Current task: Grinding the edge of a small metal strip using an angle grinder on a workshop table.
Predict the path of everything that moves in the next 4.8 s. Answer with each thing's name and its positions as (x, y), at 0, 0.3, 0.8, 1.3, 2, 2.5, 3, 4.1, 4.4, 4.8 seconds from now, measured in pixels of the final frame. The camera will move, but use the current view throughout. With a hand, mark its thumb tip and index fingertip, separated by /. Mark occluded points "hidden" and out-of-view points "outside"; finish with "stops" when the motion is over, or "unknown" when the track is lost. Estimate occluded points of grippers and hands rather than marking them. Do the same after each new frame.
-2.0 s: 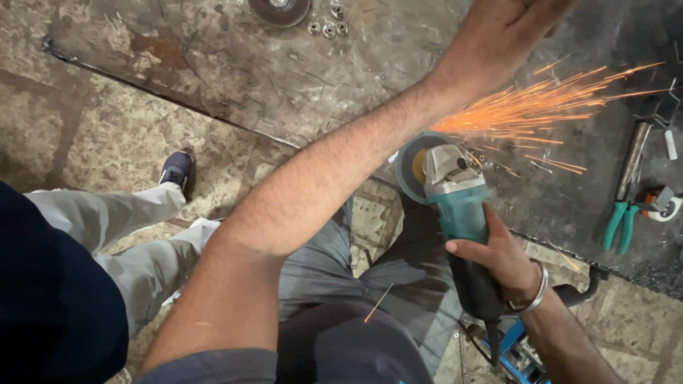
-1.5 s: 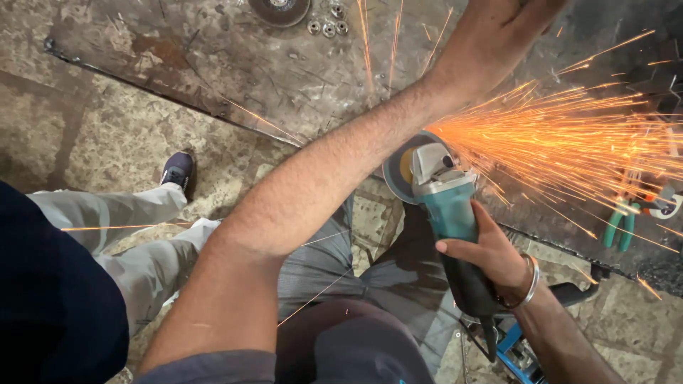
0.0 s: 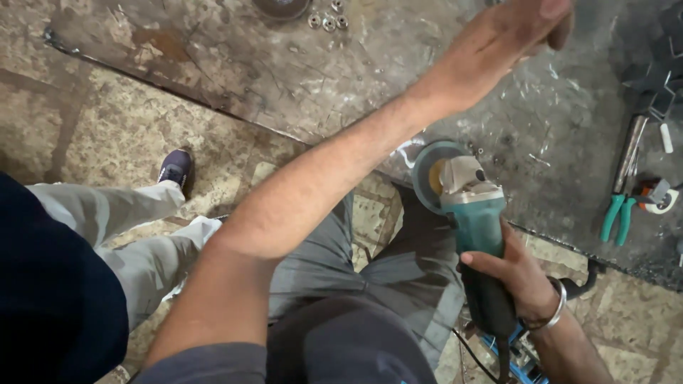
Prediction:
teal angle grinder: (479, 233) (481, 237) (472, 229) (466, 224) (468, 219) (456, 220) (473, 210) (470, 215) (462, 218) (455, 219)
flat rusty brown metal strip: hidden (582, 51) (553, 23) (556, 31) (559, 29) (556, 33) (558, 32) (561, 34) (543, 30) (524, 26)
left hand: (543, 21)/(550, 54) (563, 79)/(571, 60) (564, 44)/(591, 2) (575, 58)/(600, 19) (581, 53)/(600, 16) (581, 46)/(593, 22) (567, 52)/(583, 19) (576, 62)/(591, 24) (560, 48)/(580, 12) (546, 21)/outside
right hand: (467, 259)/(468, 220) (467, 264)/(475, 226) (458, 258)/(466, 216) (453, 251)/(463, 213) (460, 248)/(461, 212) (445, 248)/(456, 205) (459, 234)/(471, 198) (458, 241)/(467, 203) (451, 244)/(466, 201) (440, 246)/(452, 206)

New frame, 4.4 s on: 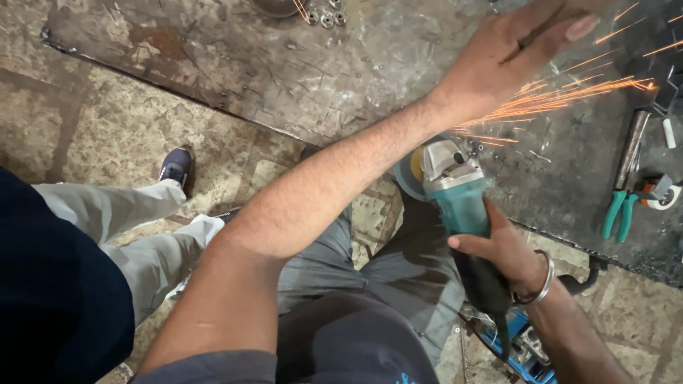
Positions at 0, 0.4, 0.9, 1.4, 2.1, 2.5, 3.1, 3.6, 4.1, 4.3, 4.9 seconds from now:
teal angle grinder: (464, 214) (457, 216) (449, 213) (465, 226) (453, 215) (440, 210) (467, 203) (494, 227) (501, 233) stops
flat rusty brown metal strip: (550, 23) (530, 19) (530, 17) (545, 17) (547, 13) (544, 15) (556, 19) (507, 11) (457, 45) (397, 98) (340, 104)
left hand: (567, 42)/(588, 5) (553, 15)/outside (549, 18)/outside (561, 35)/outside (569, 32)/outside (563, 27)/outside (577, 40)/(595, 7) (529, 30)/outside (473, 61)/(479, 37) (412, 107)/(412, 93) (412, 100)/(417, 95)
right hand: (453, 242)/(468, 198) (442, 243)/(454, 203) (439, 240)/(443, 204) (450, 254)/(462, 213) (439, 242)/(449, 202) (426, 238)/(436, 189) (453, 226)/(461, 191) (479, 247)/(486, 220) (486, 251)/(494, 221) (489, 257)/(494, 227) (489, 253)/(491, 227)

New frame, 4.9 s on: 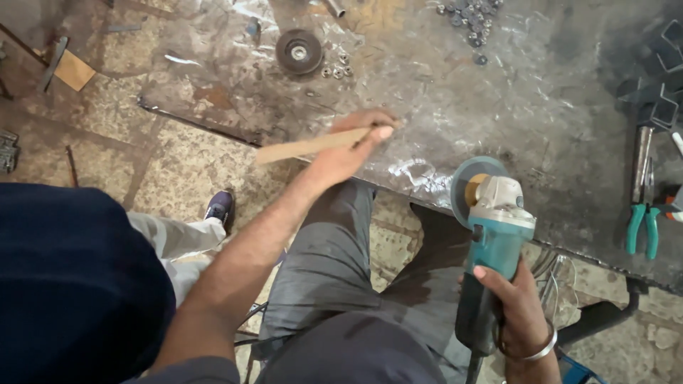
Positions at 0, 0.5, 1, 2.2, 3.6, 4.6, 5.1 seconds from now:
teal angle grinder: (496, 250) (501, 251) (495, 246) (527, 281) (490, 259) stops
flat rusty brown metal strip: (329, 141) (285, 102) (299, 114) (478, 67) (426, 41) (436, 54) (447, 63)
left hand: (388, 133)/(394, 129) (346, 84)/(347, 79) (348, 92)/(350, 89) (472, 67)/(473, 65) (425, 50)/(429, 83) (436, 66)/(438, 91) (452, 85)/(446, 100)
right hand: (479, 269)/(486, 246) (485, 269)/(491, 248) (480, 268)/(486, 245) (510, 296)/(516, 279) (475, 278)/(477, 258) (469, 280)/(475, 258) (468, 278)/(475, 255)

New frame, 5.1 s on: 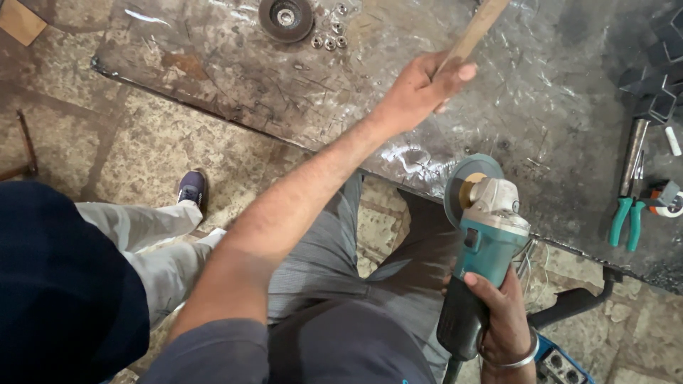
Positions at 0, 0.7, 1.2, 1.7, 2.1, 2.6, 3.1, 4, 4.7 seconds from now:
teal angle grinder: (487, 253) (452, 226) (439, 221) (437, 222) (426, 220) (447, 213) (423, 214) (457, 182) (447, 170)
flat rusty brown metal strip: (462, 49) (417, 100) (398, 102) (407, 107) hidden hidden hidden (398, 60) (392, 55)
left hand: (468, 75)/(456, 89) (505, 13)/(485, 61) (495, 7)/(492, 68) (504, 13)/(508, 61) (488, 12)/(479, 69) (539, 8)/(529, 56) (506, 10)/(506, 55) (396, 10)/(404, 45) (388, 11)/(397, 45)
right hand: (469, 274)/(475, 250) (438, 251)/(450, 218) (425, 247)/(434, 209) (425, 247)/(432, 211) (415, 247)/(425, 210) (433, 239)/(443, 207) (412, 240)/(420, 198) (435, 200)/(452, 178) (426, 190)/(439, 161)

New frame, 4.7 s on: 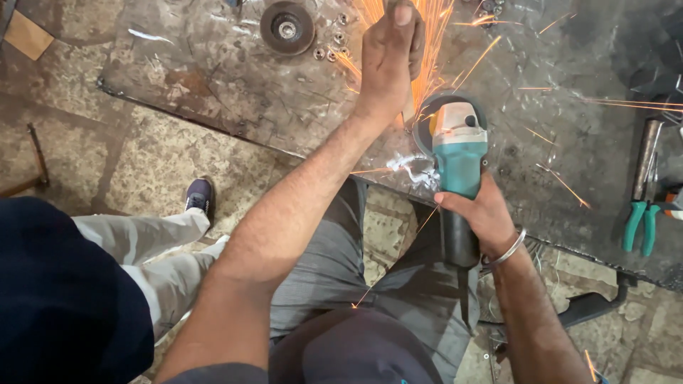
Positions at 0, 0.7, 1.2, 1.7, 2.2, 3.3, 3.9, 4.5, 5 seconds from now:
teal angle grinder: (460, 176) (462, 186) (454, 208) (462, 205) (457, 198) (491, 210) (463, 199) (468, 201) (465, 190)
flat rusty brown metal strip: (406, 59) (403, 61) (400, 62) (399, 65) (398, 62) (467, 53) (408, 44) (402, 50) (397, 48)
left hand: (403, 13)/(410, 47) (400, 19)/(409, 50) (400, 28)/(406, 58) (399, 29)/(407, 60) (400, 28)/(400, 56) (481, 64)/(477, 12) (399, 55)/(427, 49) (401, 65)/(415, 66) (391, 51)/(408, 63)
right hand: (438, 197)/(452, 166) (442, 209)/(455, 182) (437, 232)/(445, 200) (444, 228)/(452, 211) (438, 219)/(453, 194) (467, 231)/(479, 214) (440, 219)/(460, 194) (444, 221)/(464, 197) (442, 210)/(460, 184)

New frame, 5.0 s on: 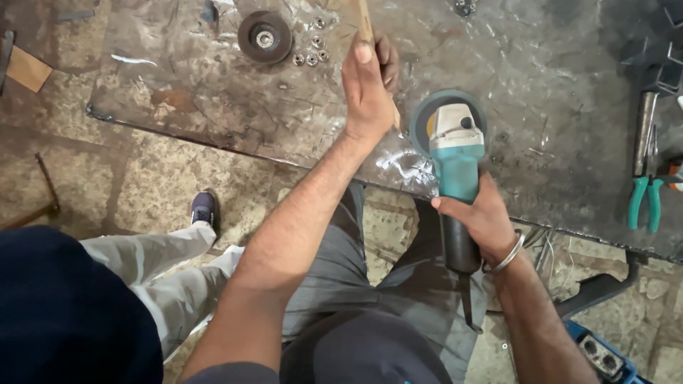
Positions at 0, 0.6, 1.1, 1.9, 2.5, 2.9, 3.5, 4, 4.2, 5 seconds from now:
teal angle grinder: (458, 179) (459, 167) (457, 168) (463, 176) (468, 188) (457, 183) (456, 163) (462, 190) (467, 214) (468, 234)
flat rusty brown metal strip: (369, 45) (368, 44) (367, 49) (364, 49) (373, 62) (380, 68) (376, 65) (383, 71) (380, 62) (428, 73)
left hand: (361, 49)/(384, 58) (360, 54)/(383, 63) (359, 56)/(379, 63) (357, 55)/(377, 70) (373, 70)/(390, 68) (381, 77)/(394, 73) (375, 71)/(390, 70) (382, 73)/(393, 72) (369, 59)/(388, 65) (432, 6)/(439, 40)
right hand: (436, 202)/(454, 174) (439, 193)/(456, 160) (438, 194)/(465, 157) (443, 199)/(464, 177) (447, 208)/(462, 190) (436, 204)/(452, 178) (435, 185)/(458, 150) (444, 213)/(461, 185) (447, 237)/(468, 205) (453, 260)/(463, 224)

